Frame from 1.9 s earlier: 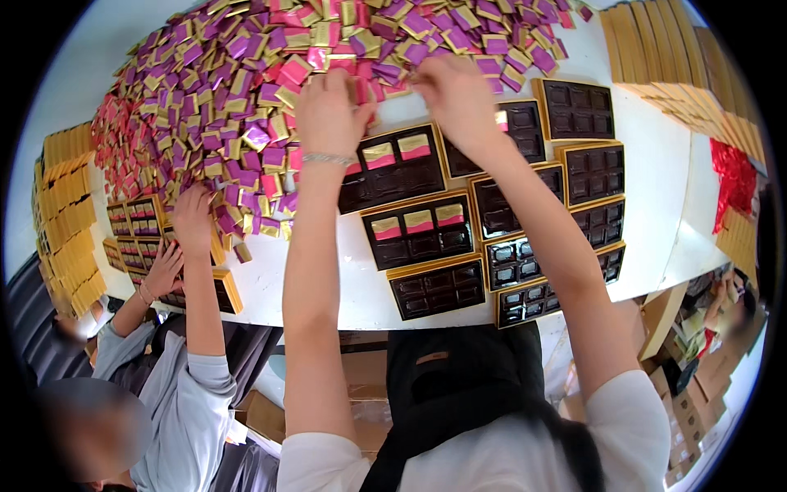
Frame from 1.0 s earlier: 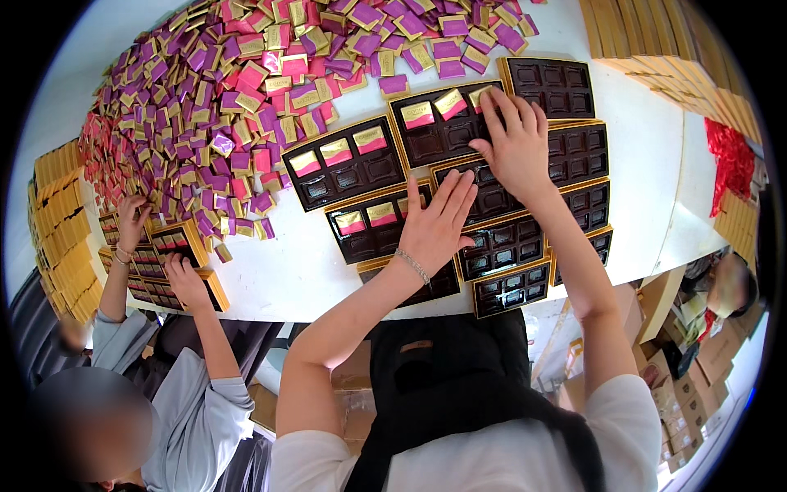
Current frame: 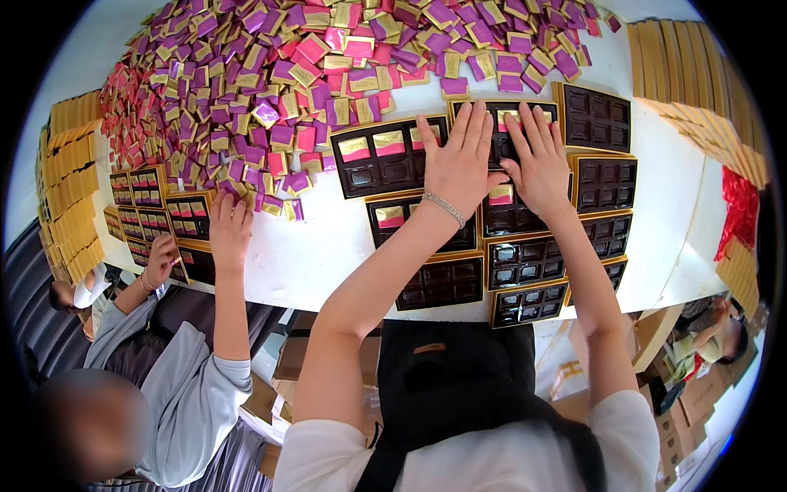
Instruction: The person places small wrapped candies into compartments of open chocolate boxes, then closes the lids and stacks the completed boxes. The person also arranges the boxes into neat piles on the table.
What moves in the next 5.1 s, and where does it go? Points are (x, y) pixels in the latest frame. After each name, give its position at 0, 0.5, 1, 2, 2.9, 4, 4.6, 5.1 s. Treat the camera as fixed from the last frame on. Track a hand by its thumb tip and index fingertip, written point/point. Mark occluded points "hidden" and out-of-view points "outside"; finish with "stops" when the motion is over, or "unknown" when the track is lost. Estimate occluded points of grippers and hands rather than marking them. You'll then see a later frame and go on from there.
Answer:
pink and gold wrapped candy: hidden hidden (396, 106) hidden hidden hidden (531, 193) (531, 193)
pink and gold wrapped candy: hidden hidden (526, 108) hidden hidden (558, 193) stops
pink and gold wrapped candy: hidden hidden hidden hidden hidden (397, 238) (407, 276) (406, 284)
pink and gold wrapped candy: hidden hidden hidden hidden hidden (447, 227) (437, 255) (430, 274)
left hand: (502, 172)/(489, 115) (378, 108)/(371, 87) (387, 106)/(411, 103) (526, 228)/(523, 179) (340, 74)/(337, 52) (386, 233)/(382, 212) (405, 268)/(394, 262) (404, 269)/(414, 252)
right hand: (500, 157)/(510, 113) (401, 76)/(399, 66) (528, 108)/(529, 100) (527, 221)/(549, 181) (380, 65)/(377, 49) (458, 219)/(451, 201) (443, 272)/(434, 270) (443, 274)/(434, 277)

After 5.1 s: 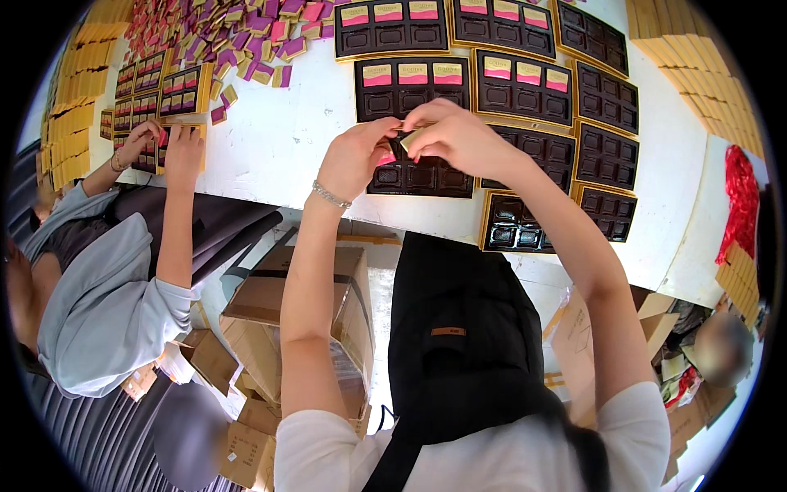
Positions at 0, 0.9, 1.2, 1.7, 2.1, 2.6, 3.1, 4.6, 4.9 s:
pink and gold wrapped candy: (414, 140) (430, 150) (422, 151) stops
pink and gold wrapped candy: hidden hidden hidden hidden hidden hidden (342, 7) (505, 144) (505, 144)
pink and gold wrapped candy: hidden hidden hidden hidden hidden outside (516, 40) (534, 149) (534, 149)
left hand: (384, 150)/(399, 127) (415, 169)/(417, 137) (435, 200)/(428, 148) (431, 209)/(429, 155) (322, 12)/(322, 4) (353, 10)/outside (354, 9)/(349, 6) outside outside
right hand: (430, 152)/(419, 152) (436, 138)/(456, 137) (443, 198)/(452, 148) (436, 214)/(440, 157) outside outside (530, 52)/(526, 37) outside outside

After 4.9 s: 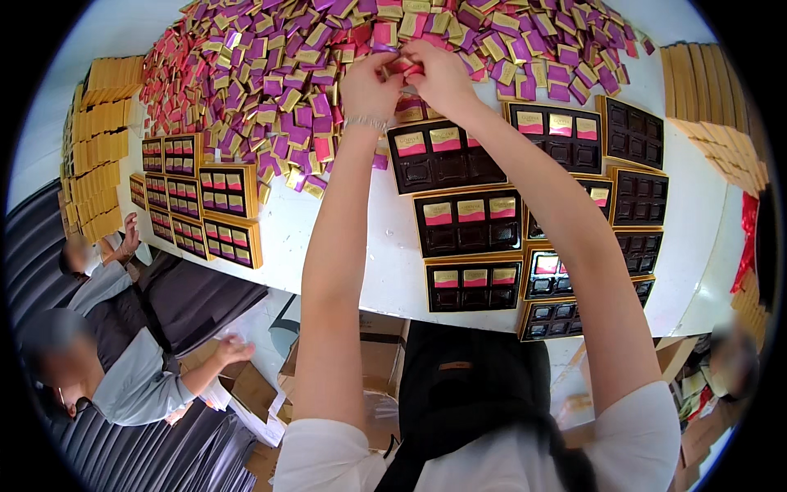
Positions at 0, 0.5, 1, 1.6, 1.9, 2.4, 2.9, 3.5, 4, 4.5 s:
pink and gold wrapped candy: (392, 70) (539, 198) (588, 256) (593, 263) stops
pink and gold wrapped candy: (412, 74) (564, 195) (610, 298) (562, 314) (542, 313) hidden hidden (541, 315) stops
pink and gold wrapped candy: hidden (579, 203) (610, 298) (587, 314) (570, 319) (565, 313) (560, 307) (562, 310) stops
left hand: (400, 77)/(389, 53) (538, 204)/(536, 170) (585, 254)/(586, 250) (547, 309)/(549, 292) (529, 312)/(533, 299) (532, 334)/(539, 303) (531, 330)/(538, 302) (513, 297)/(514, 263) (363, 84)/(364, 60) (412, 95)/(412, 88)
right hand: (411, 75)/(407, 56) (566, 211)/(559, 204) (611, 299)/(608, 298) (578, 308)/(574, 304) (569, 314)/(572, 308) (570, 319)/(570, 316) (543, 332)/(552, 311) (558, 302)/(564, 281) (428, 75)/(414, 61) (477, 91)/(459, 75)

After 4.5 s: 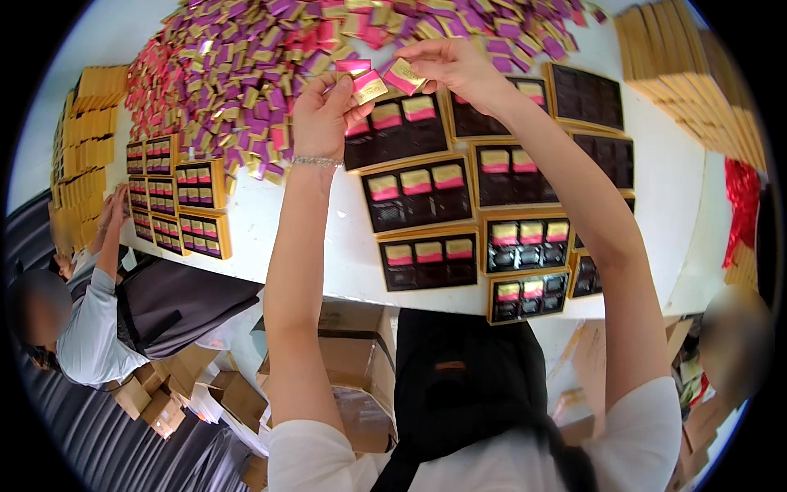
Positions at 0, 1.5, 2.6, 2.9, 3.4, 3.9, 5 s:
pink and gold wrapped candy: (405, 76) (591, 267) hidden hidden (590, 266) stops
pink and gold wrapped candy: (368, 87) hidden hidden hidden (608, 264) stops
pink and gold wrapped candy: (353, 69) hidden (599, 257) hidden hidden hidden (626, 266)
left hand: (350, 79)/(353, 74) (598, 253)/(604, 242) (563, 296)/(580, 260) (569, 295)/(585, 262) (492, 129)/(478, 100) (369, 38)/(349, 23) (607, 249)/(607, 242)
right hand: (409, 67)/(394, 57) (572, 301)/(584, 285) (588, 271)/(607, 253) (579, 286)/(602, 255) (613, 259)/(626, 233) (390, 0)/outside (627, 278)/(631, 270)

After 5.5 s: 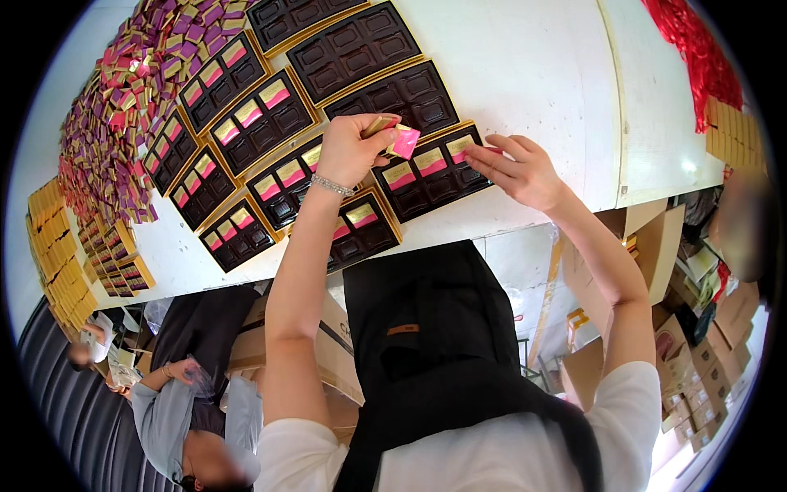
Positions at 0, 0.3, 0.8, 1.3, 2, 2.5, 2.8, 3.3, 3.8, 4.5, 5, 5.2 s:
pink and gold wrapped candy: hidden (484, 137) (423, 85) stops
pink and gold wrapped candy: (403, 141) (394, 145) (378, 134) (379, 120) (391, 97) stops
pink and gold wrapped candy: (379, 127) (364, 134) (352, 137) (357, 146) (355, 118) stops
left hand: (395, 132)/(396, 122) (384, 136)/(390, 129) (369, 133)/(375, 121) (371, 139)/(380, 124) (362, 131)/(352, 108) (367, 151)/(363, 117) (369, 149)/(366, 116) (372, 150)/(367, 116) (415, 156)/(397, 112) (172, 113)/(166, 105) (152, 93)/(138, 85) (141, 93)/(131, 85)
right hand: (495, 169)/(475, 152) (480, 148)/(470, 122) (428, 86)/(421, 72) (406, 103)/(398, 82) (405, 106)/(413, 94) (393, 149)/(395, 106) (404, 132)/(389, 107) (392, 115)/(397, 85) (423, 136)/(430, 86) (235, 32)/(226, 26) (157, 84)/(156, 73) (143, 76)/(145, 67)

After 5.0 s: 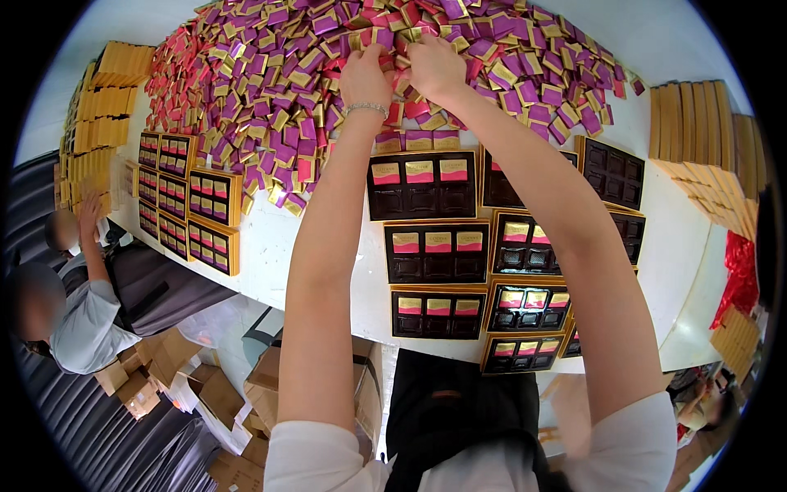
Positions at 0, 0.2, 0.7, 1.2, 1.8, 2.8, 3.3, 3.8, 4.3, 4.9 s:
pink and gold wrapped candy: hidden (390, 55) (588, 143) (578, 155) (597, 166) hidden hidden hidden hidden hidden
pink and gold wrapped candy: hidden (426, 52) (631, 170) (629, 169) (648, 176) (632, 169) stops
left hand: (392, 73)/(382, 48) (396, 67)/(386, 42) (587, 151)/(568, 139) (567, 139)/(572, 125) (608, 156)/(602, 144) (611, 204)/(611, 150) (592, 211)/(590, 151) (590, 196)/(585, 136) (397, 29)/(379, 13) (391, 47)/(373, 50)
right hand: (406, 70)/(412, 57) (426, 57)/(427, 46) (619, 162)/(616, 151) (610, 163)/(611, 151) (626, 168)/(627, 160) (608, 200)/(620, 161) (600, 198)/(610, 154) (615, 192)/(618, 156) (408, 23)/(402, 10) (556, 105)/(547, 86)

